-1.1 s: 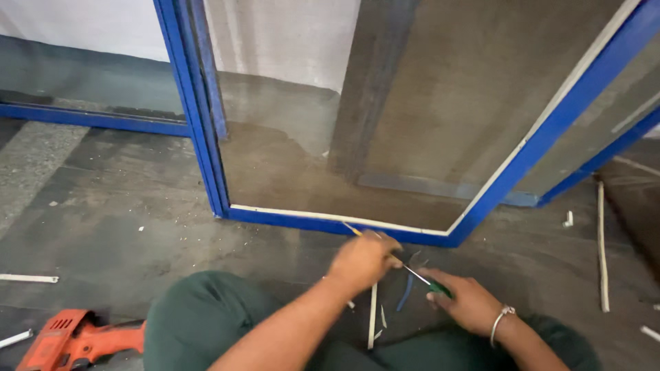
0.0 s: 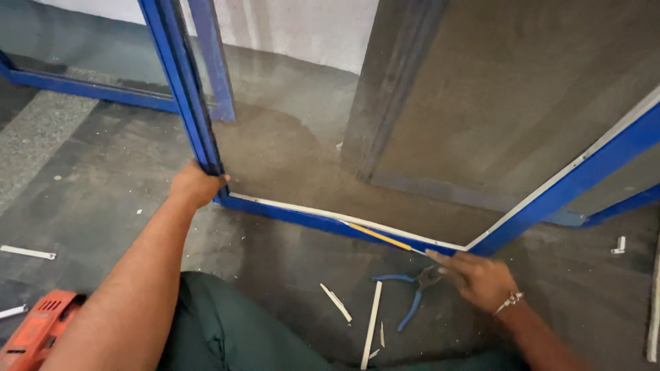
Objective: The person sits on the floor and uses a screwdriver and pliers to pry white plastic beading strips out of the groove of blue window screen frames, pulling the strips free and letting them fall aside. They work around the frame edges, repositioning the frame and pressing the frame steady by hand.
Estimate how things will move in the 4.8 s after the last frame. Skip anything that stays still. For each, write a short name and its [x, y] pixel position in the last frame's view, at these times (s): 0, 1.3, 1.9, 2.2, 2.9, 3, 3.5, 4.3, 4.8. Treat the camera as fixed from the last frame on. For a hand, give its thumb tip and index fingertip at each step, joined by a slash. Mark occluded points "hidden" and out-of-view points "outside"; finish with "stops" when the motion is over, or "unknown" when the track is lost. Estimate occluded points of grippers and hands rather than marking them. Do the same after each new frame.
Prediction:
green-handled screwdriver with yellow shaft: [412, 249] [329, 211] [364, 229] [429, 261] [441, 276] [440, 272] [437, 270] [534, 254] [400, 259]
long white plastic beading strip: [335, 216] [335, 216] [335, 216] [335, 216] [336, 214] [334, 212] [334, 191] [488, 126] [327, 190]
left hand: [227, 178]/[209, 169] [231, 179]/[211, 168] [232, 178]/[211, 169] [231, 177]/[210, 168] [293, 190]/[288, 201] [290, 187]/[289, 200] [296, 169]/[305, 173] [349, 215]/[336, 213] [310, 186]/[313, 183]
right hand: [447, 275]/[431, 250] [371, 228]/[353, 212] [393, 250]/[381, 230] [469, 292]/[461, 272] [474, 313]/[476, 297] [474, 310]/[475, 293] [473, 308]/[472, 289] [488, 277]/[488, 275] [429, 305]/[428, 299]

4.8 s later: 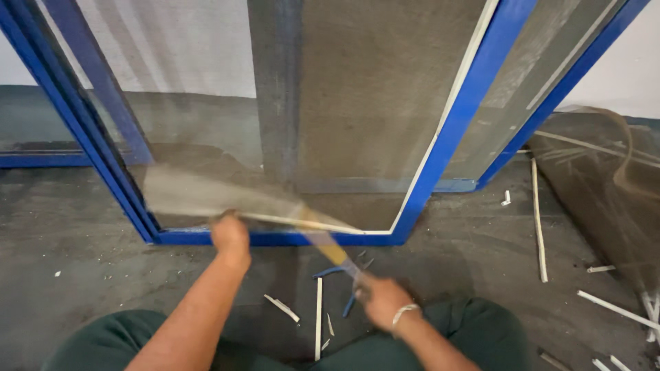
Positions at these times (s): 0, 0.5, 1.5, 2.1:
green-handled screwdriver with yellow shaft: [335, 255] [424, 211] [504, 252] [522, 255]
long white plastic beading strip: [258, 209] [258, 188] [447, 176] [433, 266]
left hand: [240, 209]/[244, 206] [247, 183]/[248, 180] [441, 224]/[426, 172] [417, 272]/[422, 255]
right hand: [367, 288]/[366, 284] [401, 245]/[403, 241] [461, 247]/[463, 245] [477, 245]/[474, 248]

